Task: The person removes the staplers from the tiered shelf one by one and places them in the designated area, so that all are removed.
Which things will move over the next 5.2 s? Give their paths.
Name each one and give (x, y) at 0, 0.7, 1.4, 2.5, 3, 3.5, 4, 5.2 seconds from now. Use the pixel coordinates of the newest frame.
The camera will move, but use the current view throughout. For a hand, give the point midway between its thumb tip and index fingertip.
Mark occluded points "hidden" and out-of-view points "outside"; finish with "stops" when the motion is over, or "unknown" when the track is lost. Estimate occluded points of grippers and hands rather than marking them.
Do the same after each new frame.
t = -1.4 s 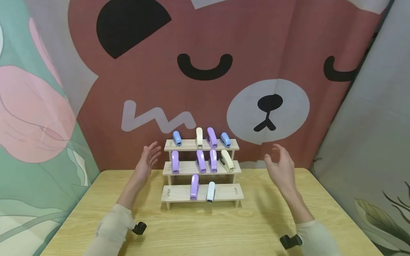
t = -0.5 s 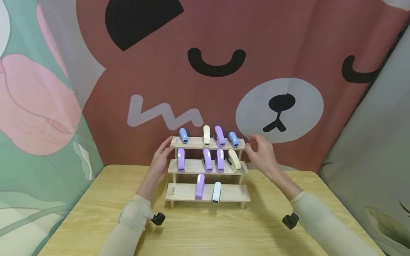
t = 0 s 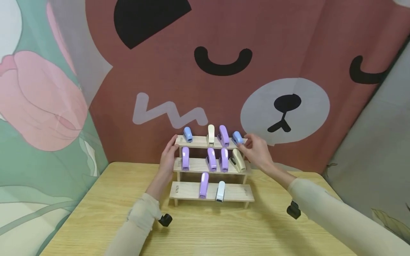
small blue stapler: (238, 138) (237, 138) (238, 138) (255, 138) (267, 146) (279, 155) (286, 163) (299, 172)
right hand: (243, 141) (241, 143) (242, 144) (259, 144) (271, 151) (284, 160) (290, 169) (303, 177)

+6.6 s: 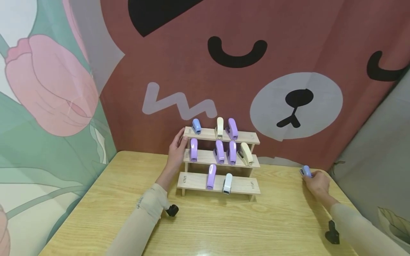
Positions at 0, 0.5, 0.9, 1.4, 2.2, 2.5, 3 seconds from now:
right hand: (311, 177) (317, 174) (316, 164) (294, 152) (257, 141) (245, 139) (235, 135)

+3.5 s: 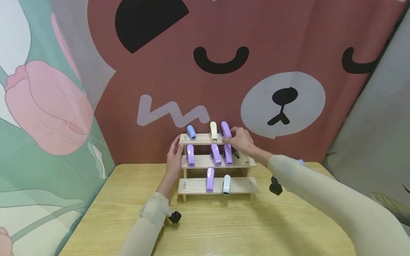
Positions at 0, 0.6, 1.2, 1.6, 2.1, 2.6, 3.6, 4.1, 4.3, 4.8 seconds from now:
purple stapler: (226, 130) (226, 131) (229, 129) (234, 129) (247, 131) (259, 133) (275, 141) (282, 150) (283, 155) (289, 163)
right hand: (228, 138) (227, 139) (230, 136) (234, 135) (245, 137) (259, 139) (276, 146) (283, 156) (284, 160) (288, 167)

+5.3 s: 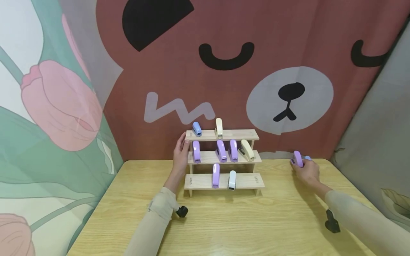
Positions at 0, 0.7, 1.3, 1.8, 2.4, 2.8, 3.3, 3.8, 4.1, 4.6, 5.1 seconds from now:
right hand: (297, 164) (297, 166) (298, 168) (300, 166) (286, 162) (275, 157) (258, 150) (239, 146) (230, 142) (220, 134) (220, 134)

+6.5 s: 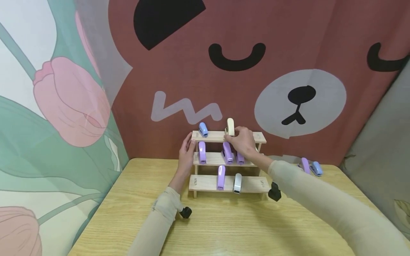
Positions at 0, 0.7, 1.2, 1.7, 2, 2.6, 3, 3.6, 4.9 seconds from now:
cream stapler: (231, 127) (244, 125) (259, 126) (275, 130) (282, 136) (288, 150) (291, 156) (291, 162) (291, 164)
right hand: (230, 134) (243, 133) (256, 135) (272, 138) (279, 144) (288, 157) (289, 163) (291, 169) (291, 172)

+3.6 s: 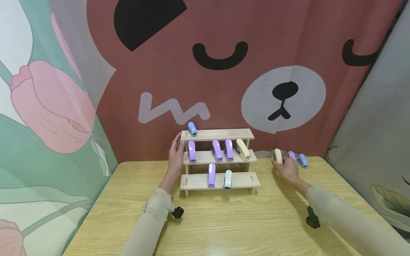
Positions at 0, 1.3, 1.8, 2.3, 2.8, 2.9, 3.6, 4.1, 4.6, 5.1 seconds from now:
right hand: (278, 163) (279, 166) (278, 158) (266, 153) (253, 146) (249, 146) (233, 145) (216, 140) (202, 134) (195, 132)

